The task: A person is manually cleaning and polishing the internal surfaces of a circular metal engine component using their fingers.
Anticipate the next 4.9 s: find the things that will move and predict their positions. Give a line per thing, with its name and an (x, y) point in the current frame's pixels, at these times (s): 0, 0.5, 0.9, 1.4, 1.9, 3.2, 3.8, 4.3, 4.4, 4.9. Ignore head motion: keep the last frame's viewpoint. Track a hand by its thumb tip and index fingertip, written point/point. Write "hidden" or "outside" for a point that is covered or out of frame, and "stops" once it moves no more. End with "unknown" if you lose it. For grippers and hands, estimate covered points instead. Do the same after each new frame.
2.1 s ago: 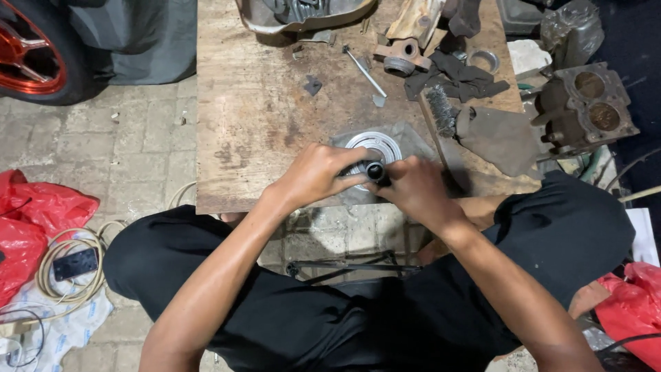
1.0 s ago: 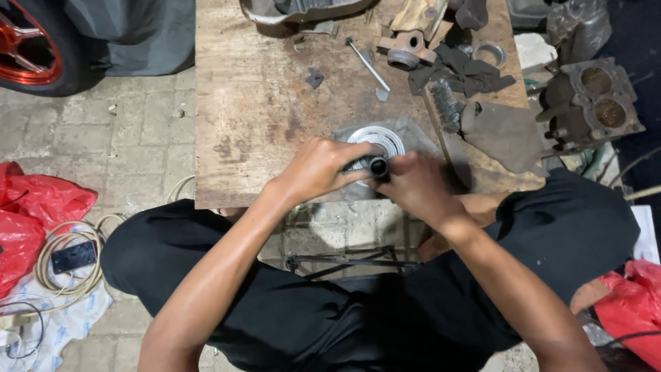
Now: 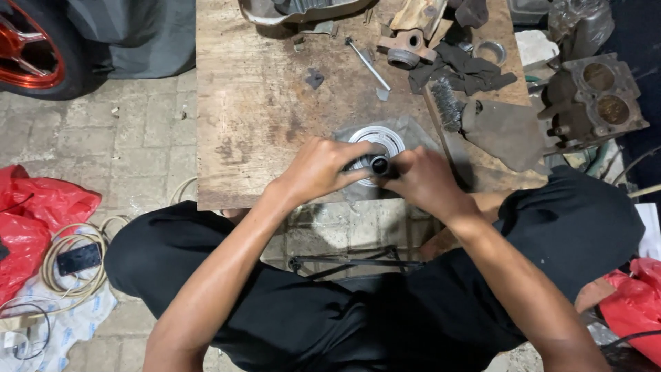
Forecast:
small dark piece of sandpaper: (391, 174) (386, 177) (386, 176) (391, 173) (389, 172) (392, 171) (415, 169) (410, 170) (417, 167) (398, 179)
right hand: (375, 186)/(395, 182) (372, 190)/(390, 186) (372, 183)/(388, 184) (380, 186)/(394, 176) (379, 188)/(395, 174) (385, 188)/(390, 175) (407, 162)/(419, 178) (405, 190)/(408, 179) (416, 177)/(415, 169) (391, 185)/(396, 183)

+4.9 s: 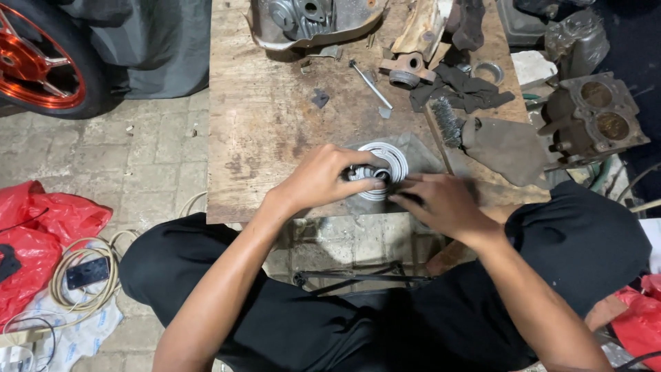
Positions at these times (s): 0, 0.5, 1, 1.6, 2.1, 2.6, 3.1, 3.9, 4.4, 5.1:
small dark piece of sandpaper: (402, 192) (391, 192) (383, 193) (393, 192) (387, 193) (372, 190) (373, 191) (414, 190) (406, 189) (404, 192)
right hand: (395, 199)/(399, 197) (379, 204)/(394, 196) (373, 197)/(389, 204) (387, 199)/(403, 204) (380, 202)/(400, 203) (364, 193)/(385, 205) (367, 199)/(384, 203) (397, 201)/(406, 200) (399, 198)/(400, 188) (392, 194)/(414, 192)

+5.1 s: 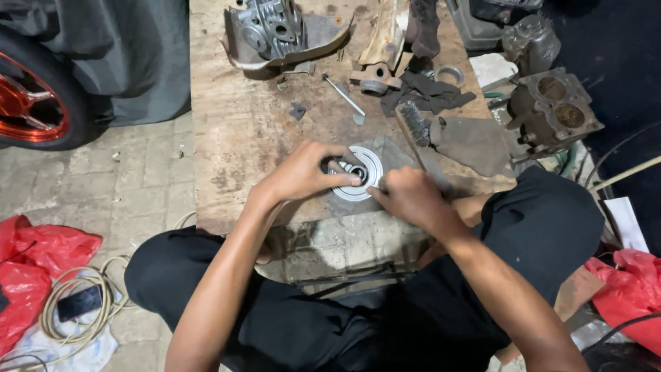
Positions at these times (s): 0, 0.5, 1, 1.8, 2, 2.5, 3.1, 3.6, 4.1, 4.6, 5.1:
small dark piece of sandpaper: (383, 189) (370, 190) (356, 190) (359, 191) (367, 186) (368, 185) (364, 187) (364, 185) (367, 186) (367, 187) (374, 179)
right hand: (372, 191)/(393, 188) (357, 193)/(365, 206) (350, 197)/(370, 202) (354, 192)/(372, 202) (356, 194)/(375, 197) (352, 195)/(375, 197) (345, 199)/(374, 190) (351, 197)/(373, 189) (353, 197)/(371, 195) (355, 197)/(369, 193) (357, 190)/(370, 174)

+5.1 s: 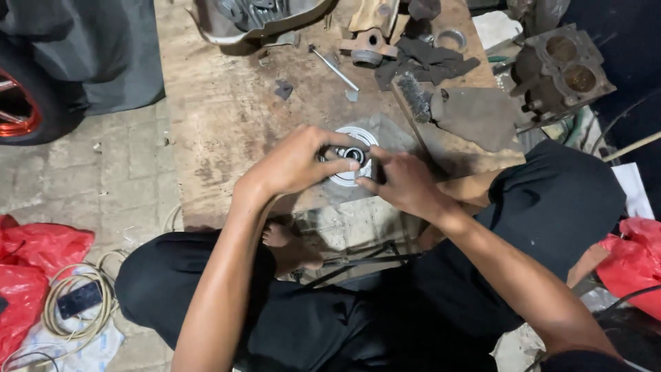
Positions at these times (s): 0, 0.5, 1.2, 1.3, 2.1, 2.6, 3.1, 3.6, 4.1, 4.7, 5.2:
small dark piece of sandpaper: (376, 170) (373, 174) (372, 175) (369, 177) (372, 176) (368, 178) (365, 179) (370, 177) stops
right hand: (358, 183)/(371, 165) (358, 188)/(364, 175) (364, 187)/(367, 176) (358, 192)/(368, 181) (357, 185)/(366, 188) (354, 189)/(370, 189) (348, 184)/(366, 191) (359, 190)/(367, 188) (359, 183)/(369, 178) (354, 184)/(369, 173) (354, 182)/(366, 186)

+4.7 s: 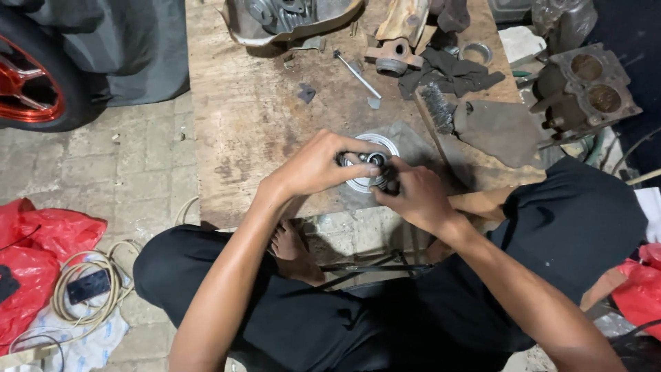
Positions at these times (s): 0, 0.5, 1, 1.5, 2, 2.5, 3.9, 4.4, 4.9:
round silver pulley with hollow shaft: (373, 162) (376, 159) (375, 158) (374, 159) (379, 162) (387, 162) (372, 170) stops
left hand: (377, 173)/(387, 151) (377, 172)/(383, 152) (376, 165)/(382, 143) (165, 190)/(172, 215) (188, 222)/(188, 228) (185, 225)/(182, 223) (378, 179)/(386, 158) stops
right hand: (372, 187)/(386, 177) (373, 185)/(384, 190) (371, 198)/(369, 189) (367, 197)/(373, 186) (373, 193)/(372, 189) (380, 194)/(380, 191) (375, 194)/(388, 198) (375, 195)/(380, 188) (370, 191)/(383, 183)

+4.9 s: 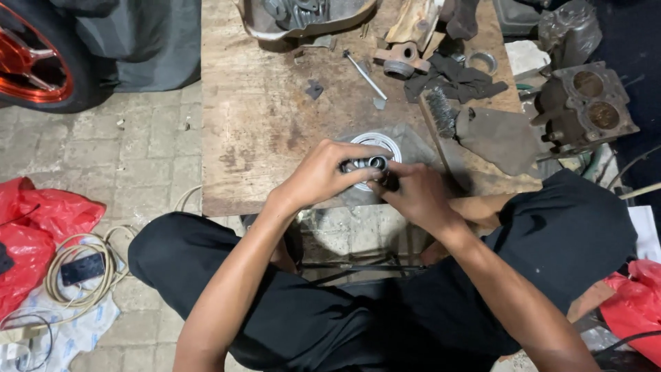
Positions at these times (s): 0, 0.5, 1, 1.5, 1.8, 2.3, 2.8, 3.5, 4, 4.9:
right hand: (371, 188)/(384, 181) (372, 190)/(380, 197) (380, 194)/(387, 186) (371, 197)/(382, 194) (372, 192)/(387, 195) (368, 183)/(385, 201) (369, 194)/(384, 197) (367, 188)/(383, 196) (378, 196)/(387, 196) (378, 193)/(390, 192)

